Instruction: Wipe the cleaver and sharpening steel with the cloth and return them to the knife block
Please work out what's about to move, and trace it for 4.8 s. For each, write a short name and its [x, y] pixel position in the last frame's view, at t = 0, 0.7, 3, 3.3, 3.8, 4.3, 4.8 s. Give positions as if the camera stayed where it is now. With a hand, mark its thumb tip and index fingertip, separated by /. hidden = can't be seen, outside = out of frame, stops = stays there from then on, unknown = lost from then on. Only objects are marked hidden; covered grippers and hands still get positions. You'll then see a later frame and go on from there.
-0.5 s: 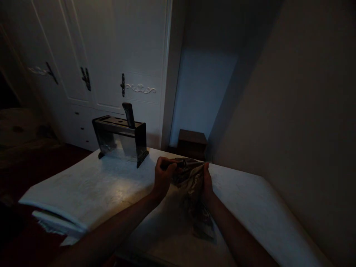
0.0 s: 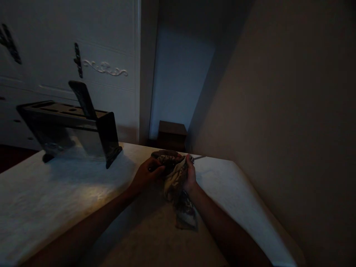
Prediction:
black-handled sharpening steel: [174, 162] [175, 161] [160, 156] [157, 151] [175, 148] [185, 156] [183, 159]
patterned cloth: [178, 184] [174, 183] [192, 171] [190, 171] [178, 178] [173, 185] [173, 186]
left hand: [166, 167]/[160, 167] [160, 170]/[161, 170] [137, 154]/[140, 152] [136, 153]/[137, 152] [151, 159]/[149, 161] [156, 162]/[155, 165] [155, 161]/[153, 166]
right hand: [186, 153]/[177, 157] [182, 153]/[180, 160] [203, 150]/[200, 154] [203, 150]/[197, 152] [190, 151]/[181, 153] [180, 156]/[173, 157] [177, 156]/[172, 159]

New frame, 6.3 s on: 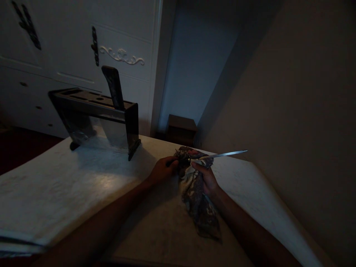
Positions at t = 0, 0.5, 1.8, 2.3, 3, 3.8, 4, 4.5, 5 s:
black-handled sharpening steel: [206, 157] [207, 159] [202, 159] [208, 158] [197, 158] [207, 141] [211, 143] [211, 146] [214, 144]
left hand: [181, 163]/[181, 161] [182, 165]/[175, 172] [182, 163]/[181, 172] [183, 172]/[179, 166] [177, 164]/[176, 158] [188, 165]/[183, 162] [190, 167]/[185, 165] [190, 171]/[185, 169] [188, 175]/[185, 154]
right hand: [192, 163]/[196, 156] [193, 166]/[197, 155] [194, 164]/[195, 154] [193, 162]/[196, 155] [197, 158]/[198, 153] [191, 163]/[190, 164] [192, 164]/[190, 166] [193, 164]/[191, 159] [197, 161]/[198, 153]

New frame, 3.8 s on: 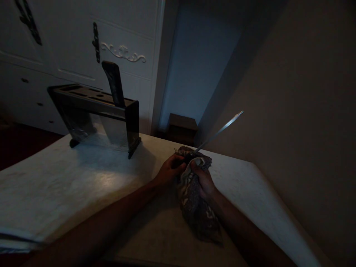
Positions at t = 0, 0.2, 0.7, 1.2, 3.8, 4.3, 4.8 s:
black-handled sharpening steel: [208, 140] [213, 143] [212, 146] [215, 144] [209, 149] [196, 152] [193, 160]
patterned cloth: [194, 193] [194, 193] [196, 195] [199, 195] [198, 195] [200, 194] [202, 192]
left hand: [189, 164]/[183, 161] [190, 167]/[185, 164] [191, 170]/[185, 168] [189, 174]/[185, 154] [189, 174]/[187, 172] [188, 167]/[186, 174] [182, 170]/[177, 177]
right hand: [192, 163]/[191, 163] [193, 164]/[191, 165] [193, 163]/[191, 158] [198, 161]/[198, 153] [194, 163]/[193, 164] [198, 158]/[191, 158] [199, 157]/[190, 158]

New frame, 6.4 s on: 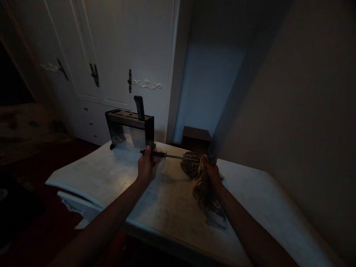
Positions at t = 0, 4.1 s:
black-handled sharpening steel: [174, 156] [126, 99]
patterned cloth: [203, 184] [195, 171]
left hand: [150, 146]/[156, 150] [131, 81]/[130, 84]
right hand: [202, 158]/[203, 161] [197, 167]/[199, 165]

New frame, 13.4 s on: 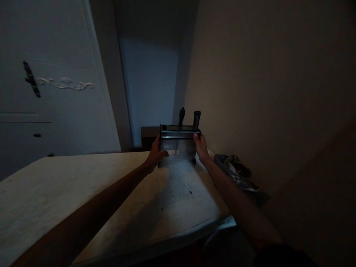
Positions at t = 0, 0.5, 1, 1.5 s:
black-handled sharpening steel: [181, 122] [201, 122] stops
steel and black knife block: [179, 145] [198, 143] [198, 144] [191, 144]
right hand: [195, 133]/[194, 132] [216, 131]/[213, 133] [220, 134]/[220, 134] [152, 160]/[153, 165]

